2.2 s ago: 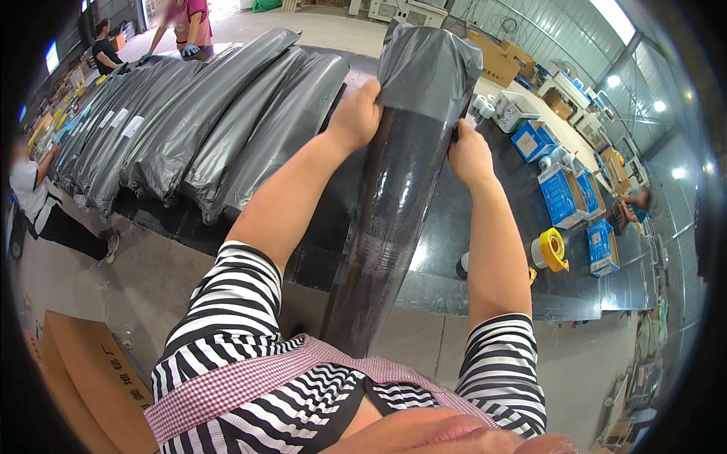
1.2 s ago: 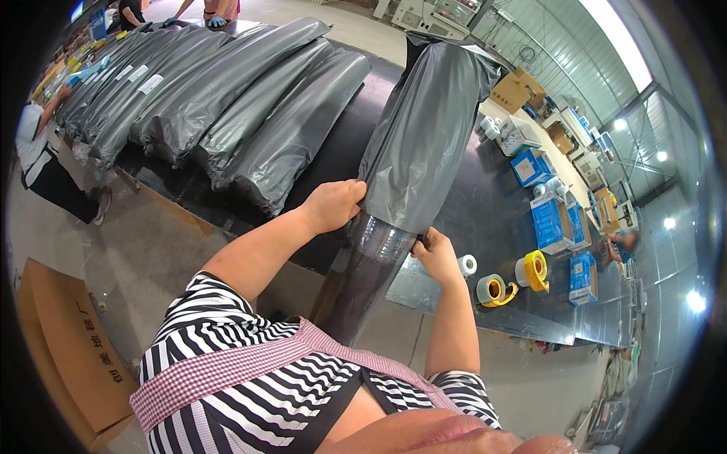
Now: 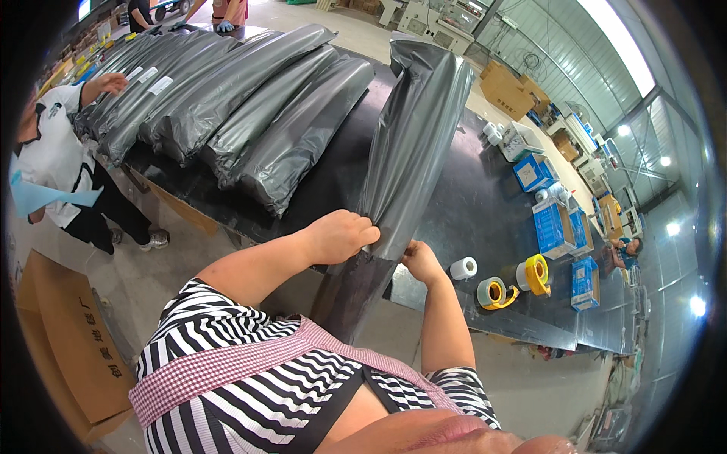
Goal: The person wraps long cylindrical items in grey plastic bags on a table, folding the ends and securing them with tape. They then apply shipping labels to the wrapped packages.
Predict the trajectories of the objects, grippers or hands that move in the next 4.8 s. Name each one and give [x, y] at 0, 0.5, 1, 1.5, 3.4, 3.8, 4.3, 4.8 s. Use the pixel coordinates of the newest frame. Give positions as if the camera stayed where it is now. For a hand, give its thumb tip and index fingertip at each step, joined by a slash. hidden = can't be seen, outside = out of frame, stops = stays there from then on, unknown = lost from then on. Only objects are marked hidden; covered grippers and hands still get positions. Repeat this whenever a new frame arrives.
dark roll in clear film: [350, 295] [341, 311] [341, 308] hidden hidden [377, 279] hidden hidden
long grey plastic bag: [417, 148] [411, 155] [406, 164] [402, 171] [396, 167] [390, 173] [372, 192] [371, 161]
left hand: [359, 246]/[363, 238] [358, 270]/[362, 266] [401, 137]/[388, 117] [376, 195]/[383, 185] [349, 290]/[335, 243] [378, 221]/[380, 211] [338, 302]/[340, 244] [322, 223]/[322, 215]
right hand: [398, 258]/[394, 248] [378, 252]/[373, 249] [460, 183]/[449, 170] [399, 228]/[407, 206] [361, 297]/[382, 271] [415, 241]/[394, 238] [363, 311]/[368, 290] [382, 248]/[381, 252]

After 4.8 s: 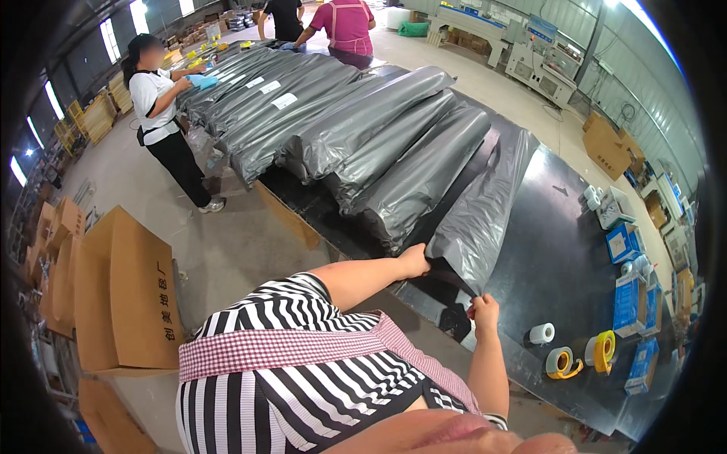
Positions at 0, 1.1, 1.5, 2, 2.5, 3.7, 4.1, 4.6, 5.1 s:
long grey plastic bag: [483, 216] [482, 217] [480, 210] [478, 218] [469, 231] [466, 236] [468, 229] [472, 222] [482, 211]
left hand: [427, 265]/[427, 258] [452, 269]/[444, 266] [431, 279]/[428, 276] [413, 304]/[424, 291] [397, 305]/[402, 295] [333, 311]/[333, 310] [383, 271]/[384, 264] [381, 254]/[395, 249] [416, 258]/[417, 256]
right hand: [475, 300]/[474, 303] [450, 298]/[447, 304] [442, 301]/[442, 309] [444, 307]/[444, 312] [447, 308]/[443, 310] [457, 319]/[449, 314] [475, 289]/[475, 269] [463, 294]/[462, 289] [472, 291]/[468, 281]

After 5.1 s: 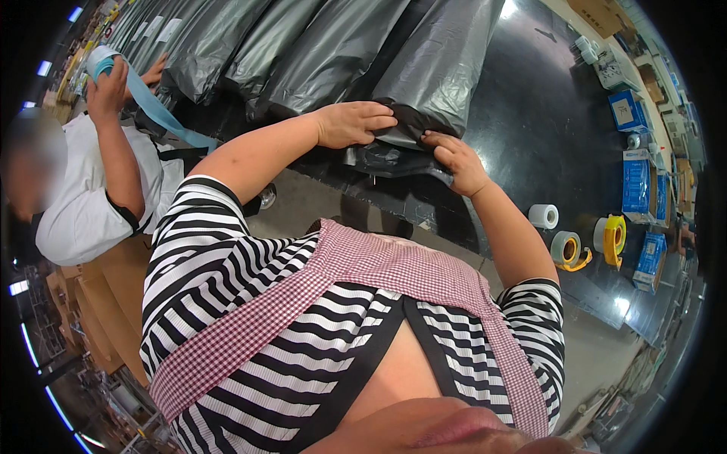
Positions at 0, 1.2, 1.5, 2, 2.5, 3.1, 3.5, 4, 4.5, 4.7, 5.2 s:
long grey plastic bag: [437, 62] [451, 92] [451, 89] [444, 93] [450, 75] [454, 67] [436, 79] [446, 80] [479, 84] [510, 101] [530, 111]
grey wrapped cylindrical package: [329, 51] [329, 51] [329, 51] [329, 51] [329, 51] [329, 51] [348, 28] [396, 45] [419, 68] [454, 84] [470, 94]
grey wrapped cylindrical package: [267, 45] [267, 45] [267, 45] [267, 45] [267, 45] [267, 45] [267, 45] [267, 45] [267, 45] [267, 45] [311, 1]
left hand: [362, 140]/[362, 137] [390, 128]/[389, 133] [390, 120]/[388, 127] [386, 120]/[385, 133] [385, 126]/[388, 118] [435, 157]/[409, 95] [325, 82]/[300, 35] [347, 144]/[346, 78] [417, 80]/[393, 47] [459, 98]/[430, 61] [296, 50]/[267, 24]
right hand: [445, 169]/[437, 158] [465, 161]/[457, 165] [460, 162]/[456, 172] [447, 157]/[445, 165] [455, 155]/[456, 152] [438, 111]/[442, 107] [428, 108]/[471, 102] [448, 109]/[471, 99] [470, 128]/[494, 114] [507, 154]/[524, 142] [529, 153]/[542, 149]

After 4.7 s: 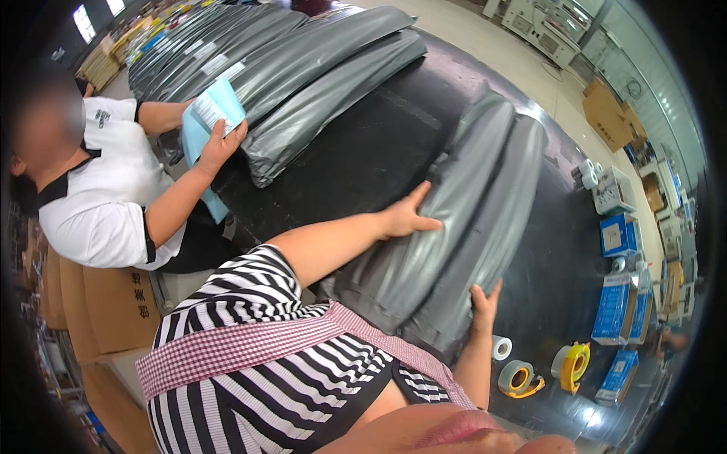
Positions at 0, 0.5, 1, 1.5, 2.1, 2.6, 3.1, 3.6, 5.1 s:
long grey plastic bag: [488, 238] [506, 249] [506, 246] [503, 246] [505, 251] [505, 256] [494, 269] [494, 269] hidden
grey wrapped cylindrical package: [437, 216] [452, 226] [452, 226] [452, 226] [452, 226] [452, 226] [452, 226] [452, 226] hidden
grey wrapped cylindrical package: [324, 100] [340, 96] [335, 87] [340, 122] [403, 169] [408, 168] [392, 163] [370, 201] hidden
left hand: [440, 228]/[427, 184] [311, 139]/[295, 105] [289, 130]/[277, 85] [301, 192]/[292, 137] [366, 229]/[354, 168] [385, 231]/[367, 170] [392, 217]/[372, 167] [269, 331]/[274, 325] [134, 311]/[135, 305]
right hand: [473, 287]/[496, 274] [497, 287]/[514, 283] [495, 293]/[513, 289] [494, 290]/[514, 285] [490, 287]/[511, 274] [494, 283]/[515, 273] [496, 287]/[528, 279] [324, 346]/[321, 324] [136, 280]/[135, 272]

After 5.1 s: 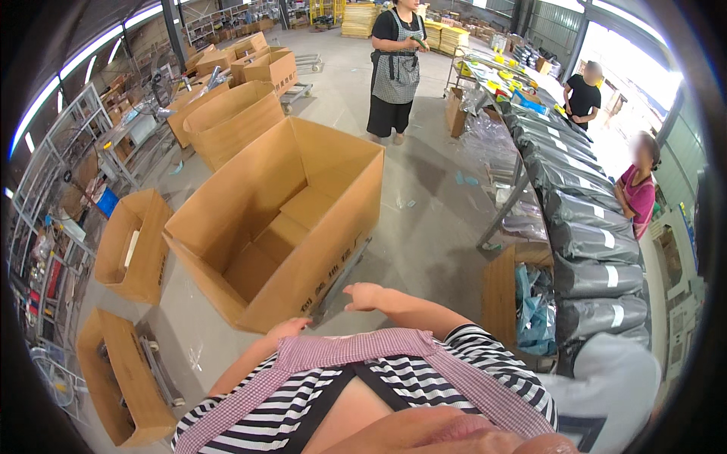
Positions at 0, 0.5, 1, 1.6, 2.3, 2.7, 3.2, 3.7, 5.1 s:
strip of barcode labels: hidden hidden hidden hidden [505, 92] [505, 92] [505, 92] [505, 99] [497, 70]
left hand: [309, 335]/[310, 322] [368, 227]/[374, 214] [420, 182]/[423, 184] [444, 134]/[446, 134] [476, 115]/[482, 115] [481, 109]/[485, 113] [497, 86]/[498, 87] [495, 100]/[498, 100] [493, 72]/[497, 74]
right hand: [346, 309]/[345, 291] [449, 293]/[454, 291] [471, 281]/[475, 286] [489, 147]/[485, 150] [530, 116]/[531, 118] [523, 118]/[525, 120] [518, 104]/[523, 112] [510, 92]/[516, 94] [502, 79]/[504, 77]

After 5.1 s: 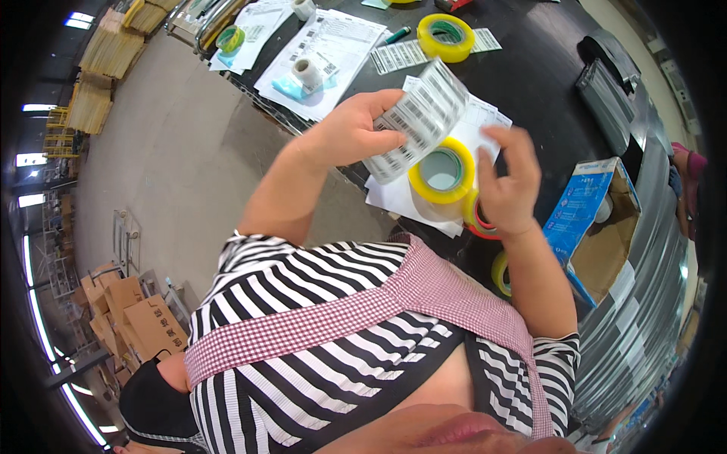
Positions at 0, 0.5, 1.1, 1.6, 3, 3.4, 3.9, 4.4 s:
strip of barcode labels: [418, 119] [451, 145] [455, 146] [431, 139] [379, 86] [400, 134] [389, 111] [386, 112]
teal pen: [394, 36] [394, 36] [394, 36] [394, 36] [394, 36] [394, 36] [391, 39] [414, 2]
left hand: [402, 144]/[419, 117] [410, 102]/[407, 101] [440, 144]/[438, 142] [411, 124]/[405, 122] [361, 82]/[357, 76] [378, 155]/[380, 153] [380, 144]/[372, 143] [378, 144]/[370, 144]
right hand: [476, 156]/[477, 134] [460, 149]/[462, 136] [464, 151]/[470, 136] [468, 170]/[474, 143] [478, 236]/[483, 215] [483, 228]/[488, 207] [404, 38]/[402, 36] [427, 12]/outside

